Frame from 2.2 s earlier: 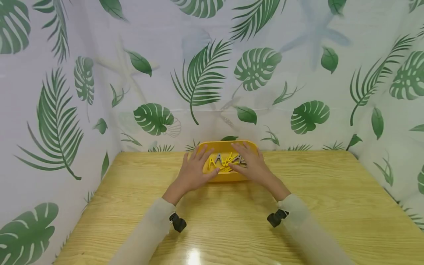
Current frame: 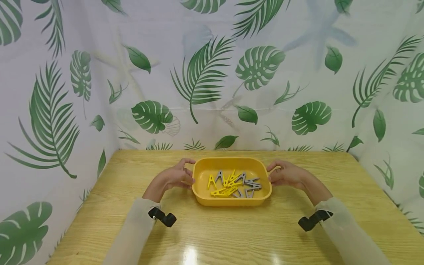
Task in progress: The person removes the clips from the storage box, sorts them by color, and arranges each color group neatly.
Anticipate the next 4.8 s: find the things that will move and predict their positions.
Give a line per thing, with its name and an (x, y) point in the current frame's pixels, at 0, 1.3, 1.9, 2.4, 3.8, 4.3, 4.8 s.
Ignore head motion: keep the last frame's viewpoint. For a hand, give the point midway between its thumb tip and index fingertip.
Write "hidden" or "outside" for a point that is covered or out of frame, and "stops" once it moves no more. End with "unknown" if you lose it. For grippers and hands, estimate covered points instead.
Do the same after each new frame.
yellow clip: (211, 181) (211, 181) (211, 181) (211, 181) (224, 185) (220, 153) (170, 143)
left hand: (203, 168) (204, 169) (216, 170) (219, 176) (216, 179) (207, 156) (172, 144)
right hand: (269, 171) (264, 164) stops

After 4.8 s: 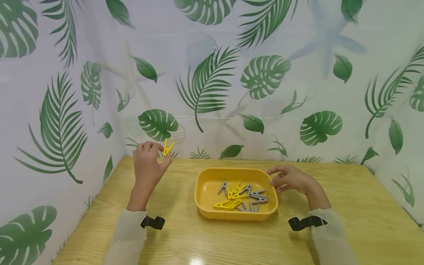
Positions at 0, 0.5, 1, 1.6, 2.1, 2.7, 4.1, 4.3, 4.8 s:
yellow clip: (167, 149) (155, 158) (148, 170) (145, 174) stops
left hand: (177, 151) (165, 160) (159, 169) (156, 174) (155, 175) (157, 166) (225, 197) stops

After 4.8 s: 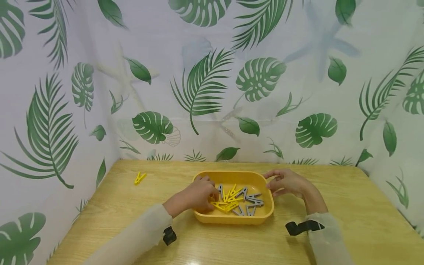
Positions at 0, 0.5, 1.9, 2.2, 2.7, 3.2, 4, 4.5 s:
yellow clip: (220, 205) (219, 205) (155, 169) (152, 174) (148, 178) (147, 179) (147, 178) hidden
left hand: (222, 199) (222, 198) (165, 168) (162, 173) (159, 177) (158, 178) (159, 176) (170, 168)

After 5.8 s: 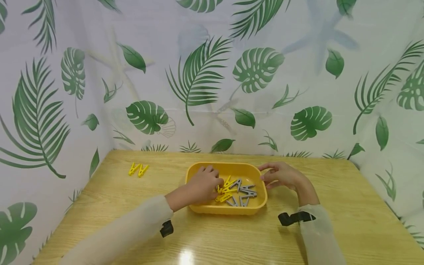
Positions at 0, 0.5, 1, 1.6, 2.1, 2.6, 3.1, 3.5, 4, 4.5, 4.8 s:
yellow clip: (221, 189) (221, 188) (221, 186) (217, 186) (213, 184) (201, 160) (169, 153) (156, 161) (152, 168) (149, 171) (149, 170)
left hand: (226, 187) (224, 188) (224, 187) (219, 187) (213, 183) (202, 163) (175, 157) (166, 164) (161, 170) (160, 172) (159, 174)

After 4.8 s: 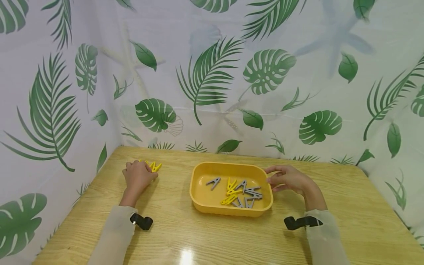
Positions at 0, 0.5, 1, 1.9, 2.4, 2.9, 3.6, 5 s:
left hand: (165, 172) (165, 171) (170, 167) (204, 167) (222, 176) (235, 187) (235, 193) (231, 194)

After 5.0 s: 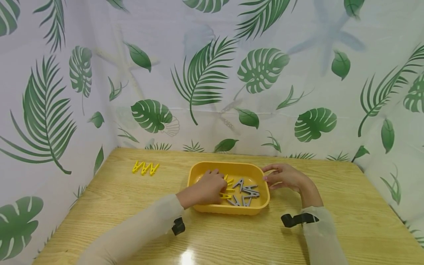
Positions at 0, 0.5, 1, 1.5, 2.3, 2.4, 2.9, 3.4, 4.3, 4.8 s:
yellow clip: (226, 196) (220, 196) (213, 182) (209, 167) (178, 154) (174, 155) (163, 169) (163, 168) (162, 169) hidden
left hand: (228, 192) (222, 193) (221, 181) (217, 166) (191, 155) (188, 156) (176, 171) (175, 169) (174, 165) (177, 158)

